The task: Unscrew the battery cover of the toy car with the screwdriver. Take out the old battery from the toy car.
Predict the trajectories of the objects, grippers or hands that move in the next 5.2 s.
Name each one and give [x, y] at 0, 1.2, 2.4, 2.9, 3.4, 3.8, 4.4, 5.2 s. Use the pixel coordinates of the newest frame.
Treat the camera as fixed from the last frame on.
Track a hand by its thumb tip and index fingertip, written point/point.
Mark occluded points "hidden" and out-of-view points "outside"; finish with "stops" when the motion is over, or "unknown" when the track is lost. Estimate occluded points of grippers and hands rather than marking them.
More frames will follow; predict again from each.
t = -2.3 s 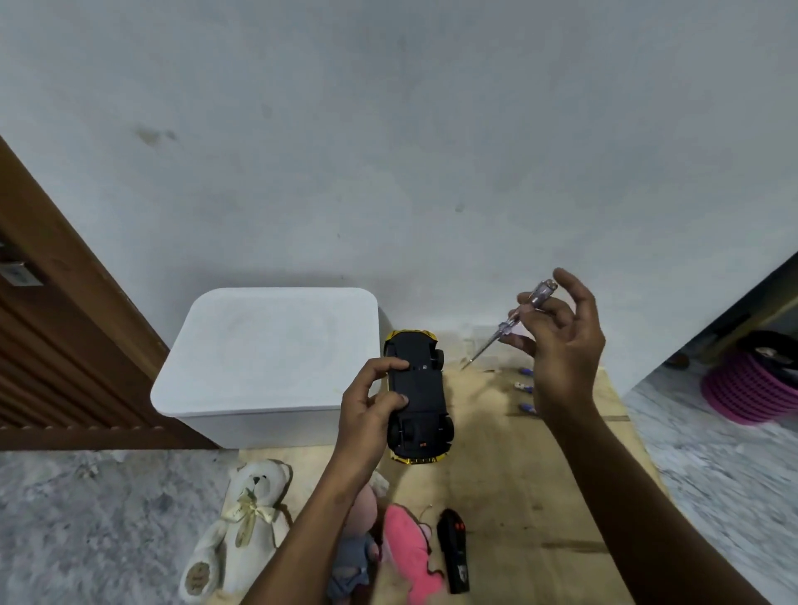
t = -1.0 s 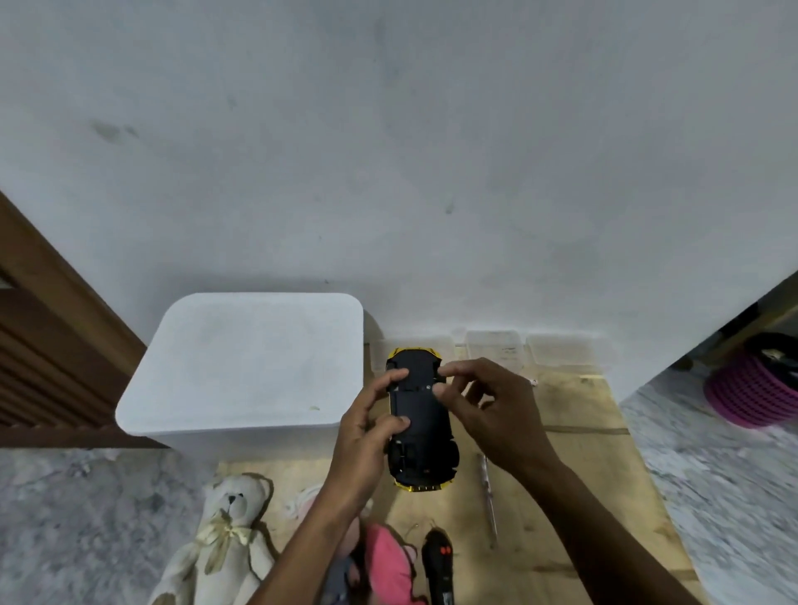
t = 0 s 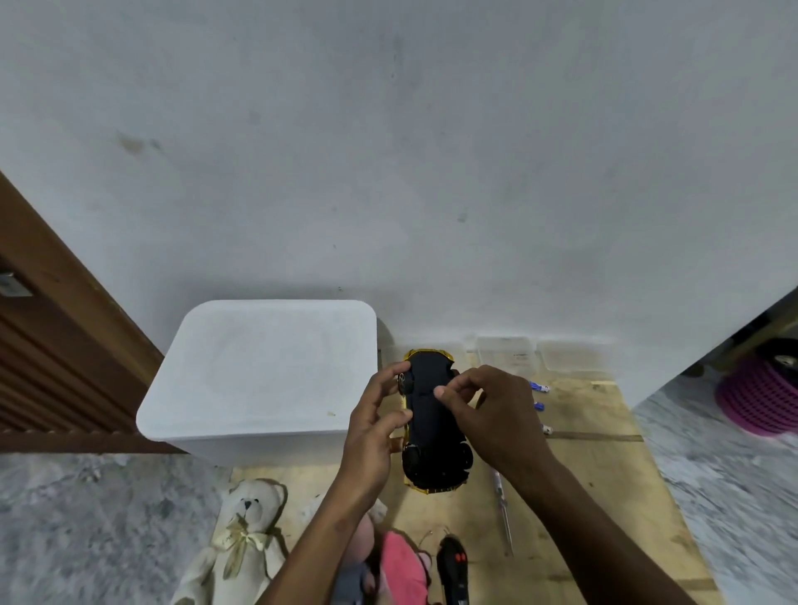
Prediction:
yellow and black toy car: [434, 420] [427, 419] [430, 420] [427, 412] [428, 411] [424, 416] [429, 409] [429, 401]
black battery cover: [434, 413] [426, 411] [428, 414] [454, 376] [491, 485] [471, 506] [476, 518] [476, 518]
left hand: [409, 415]/[415, 364] [403, 414]/[410, 364] [406, 415]/[410, 364] [402, 407]/[407, 359] [402, 403]/[408, 358] [398, 410]/[402, 363] [397, 402]/[405, 357] [403, 403]/[404, 354]
right hand: [438, 386]/[442, 397] [442, 385]/[436, 387] [443, 393]/[434, 372] [473, 358]/[457, 351] [508, 482]/[490, 470] [484, 503]/[465, 484] [484, 402]/[479, 396] [452, 422]/[452, 400]

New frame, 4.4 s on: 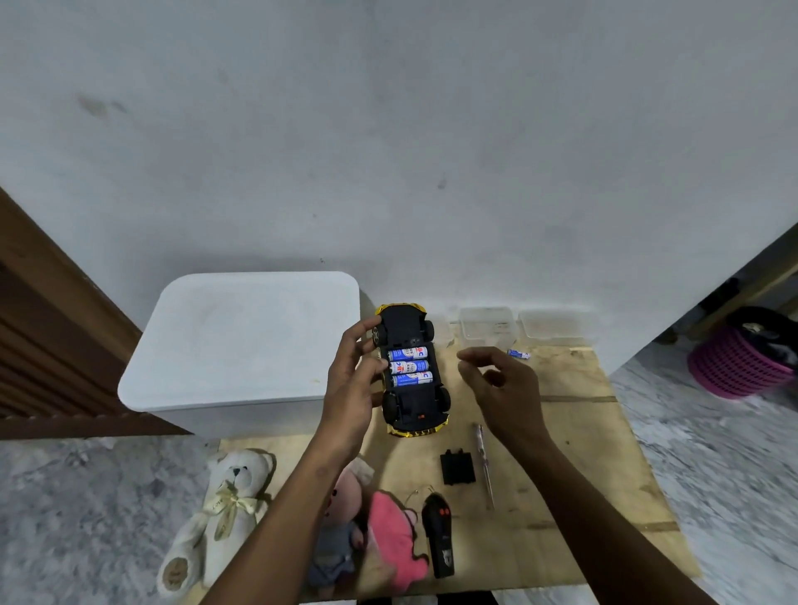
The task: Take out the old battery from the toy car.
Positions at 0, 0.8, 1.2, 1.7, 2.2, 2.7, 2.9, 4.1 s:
yellow and black toy car: [410, 369] [410, 361] [410, 362] [416, 372] [418, 380] [414, 388] [416, 385] [420, 391]
blue and white battery: [413, 378] [413, 378] [416, 373] [455, 353] hidden hidden hidden hidden
blue and white battery: [410, 365] [410, 365] [410, 365] [410, 365] [410, 365] [412, 393] [415, 391] [423, 396]
left hand: [379, 365]/[386, 320] [385, 365]/[385, 316] [386, 363]/[386, 316] [381, 365]/[388, 321] [381, 370]/[393, 328] [381, 377]/[392, 334] [383, 376]/[393, 330] [388, 386]/[394, 337]
right hand: [464, 364]/[460, 357] [433, 381]/[433, 361] [422, 370]/[434, 370] [452, 355]/[452, 344] [438, 373]/[435, 368] [405, 399]/[404, 371] [405, 393]/[403, 377] [410, 400]/[406, 376]

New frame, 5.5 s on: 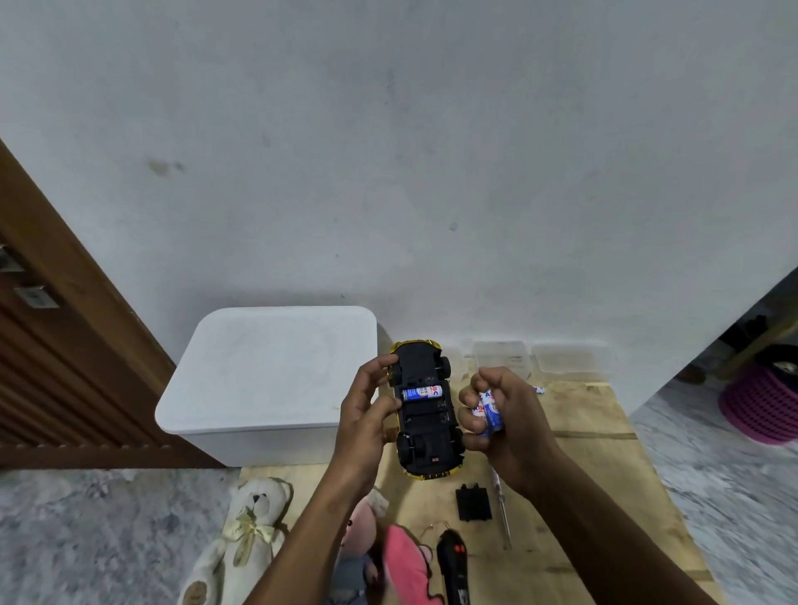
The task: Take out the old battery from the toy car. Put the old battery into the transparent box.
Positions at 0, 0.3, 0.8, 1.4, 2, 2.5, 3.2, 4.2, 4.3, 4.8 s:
yellow and black toy car: [425, 408] [427, 401] [428, 400] [429, 399] [427, 399] [434, 411] [429, 465] [428, 479] [428, 479] hidden
blue and white battery: [481, 408] [486, 407] [485, 407] [483, 405] [480, 402] [511, 408] [513, 434] [526, 444] [541, 444] hidden
blue and white battery: [491, 410] hidden hidden hidden hidden [513, 395] [515, 424] hidden hidden hidden
blue and white battery: [423, 392] [423, 392] [426, 383] [427, 381] [426, 379] [497, 378] [502, 411] hidden hidden hidden
left hand: [398, 403]/[403, 360] [398, 400]/[401, 354] [403, 400]/[403, 353] [404, 396]/[404, 351] [401, 395]/[404, 350] [415, 396]/[410, 360] [416, 453]/[417, 425] [446, 416]/[457, 413] [467, 404]/[477, 403] [554, 378]/[561, 377]
right hand: [474, 376]/[480, 394] [439, 397]/[448, 390] [442, 399]/[441, 376] [437, 402]/[445, 377] [430, 391]/[446, 379] [498, 365]/[483, 357] [493, 402]/[485, 391] [505, 396]/[504, 409] [519, 395]/[518, 406] [599, 386]/[608, 385]

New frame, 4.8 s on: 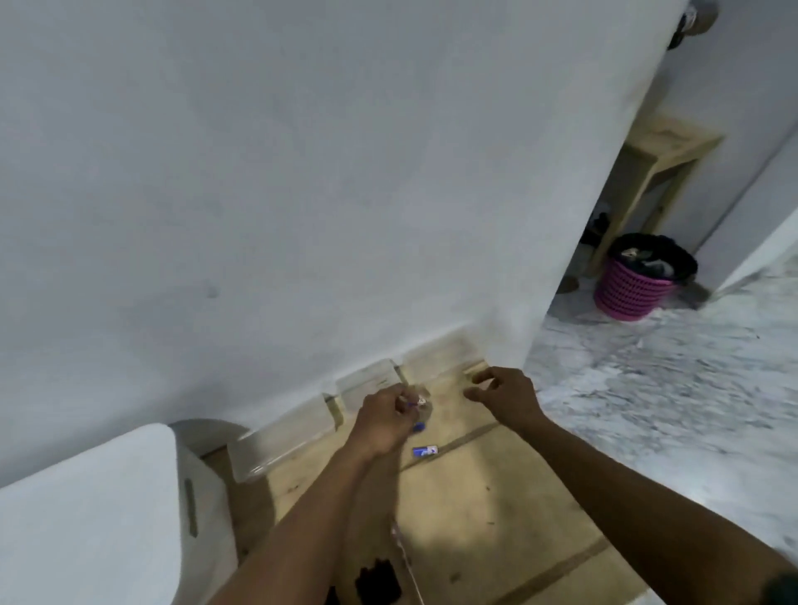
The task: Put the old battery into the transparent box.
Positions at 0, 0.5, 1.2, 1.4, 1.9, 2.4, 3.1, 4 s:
blue and white battery: hidden hidden hidden hidden hidden [496, 355] [466, 346] [433, 358]
blue and white battery: hidden hidden hidden hidden hidden [501, 356] [466, 345] [451, 360]
blue and white battery: hidden hidden hidden hidden hidden [495, 347] [468, 340] [444, 349]
transparent lidded plastic box: [443, 357] [443, 357] [449, 351] [450, 351] [455, 346] stops
left hand: [415, 409]/[421, 405] [451, 372]/[438, 361] [451, 371]/[435, 364] [445, 369]/[435, 362] [439, 357]/[435, 354] [438, 337]/[434, 335] [431, 333]/[425, 330] [431, 339]/[427, 335]
right hand: [465, 392]/[474, 386] [473, 362]/[470, 341] [480, 372]/[476, 359] [474, 361]/[472, 345] [480, 353]/[477, 314] [483, 333]/[483, 335] [470, 323]/[470, 328] [496, 303]/[491, 297]

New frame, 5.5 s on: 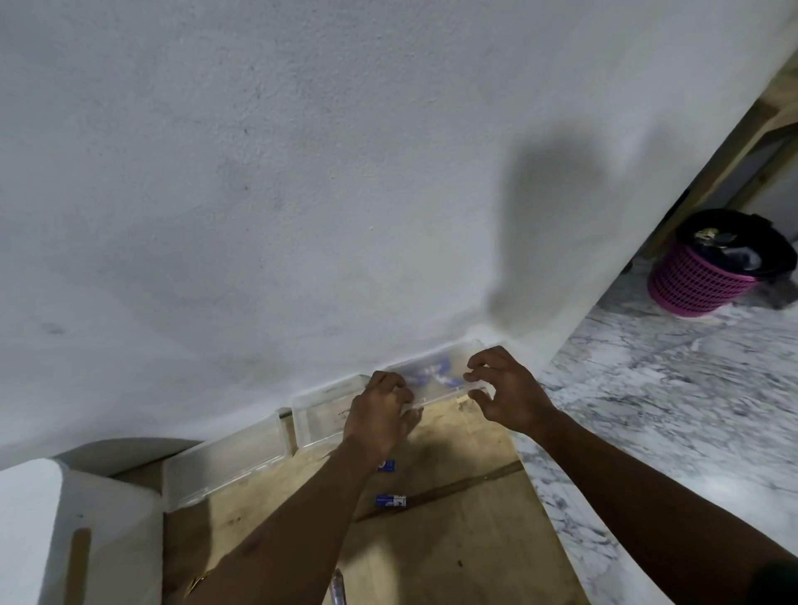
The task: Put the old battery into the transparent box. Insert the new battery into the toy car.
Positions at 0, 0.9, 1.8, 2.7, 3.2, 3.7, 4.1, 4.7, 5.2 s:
bunch of three blue and white batteries: [388, 468] [388, 468] [388, 468] [380, 471] [376, 472] [371, 473] [367, 474] outside outside
left hand: [420, 405]/[413, 394] [424, 414]/[412, 410] [214, 587]/[206, 550] [215, 582]/[213, 570] [218, 575]/[222, 557] [216, 574]/[215, 565] [215, 571]/[215, 556] outside/[146, 581] outside
right hand: [474, 401]/[468, 383] [475, 405]/[467, 383] [384, 518]/[372, 511] [365, 493]/[367, 452] [366, 482]/[370, 454] [351, 486]/[366, 471] [355, 482]/[357, 478] outside outside

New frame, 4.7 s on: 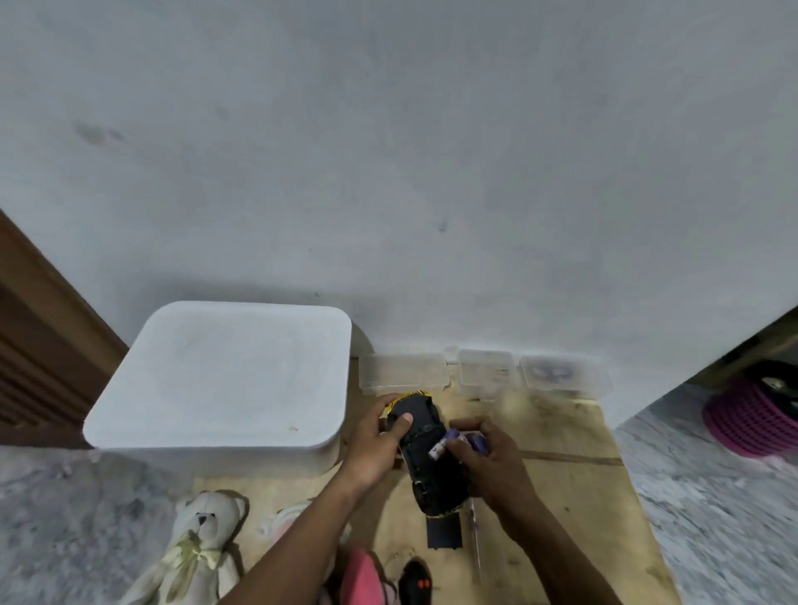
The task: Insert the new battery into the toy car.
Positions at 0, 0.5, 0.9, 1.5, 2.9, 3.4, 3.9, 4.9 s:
yellow and black toy car: [428, 454] [413, 452] [409, 443] [415, 444] [417, 440] [421, 438] stops
bunch of three blue and white batteries: [461, 443] [439, 442] [429, 438] [433, 437] [432, 437] [442, 425] [462, 404] [432, 421]
left hand: [409, 415]/[410, 396] [397, 409]/[396, 392] [392, 401]/[390, 381] [401, 400]/[400, 380] [403, 394]/[402, 373] stops
right hand: [450, 441]/[450, 431] [424, 433]/[435, 435] [417, 429]/[424, 434] [421, 430]/[425, 434] [414, 458]/[424, 444] [418, 436]/[412, 411] [446, 393]/[459, 396] [425, 413]/[424, 412]

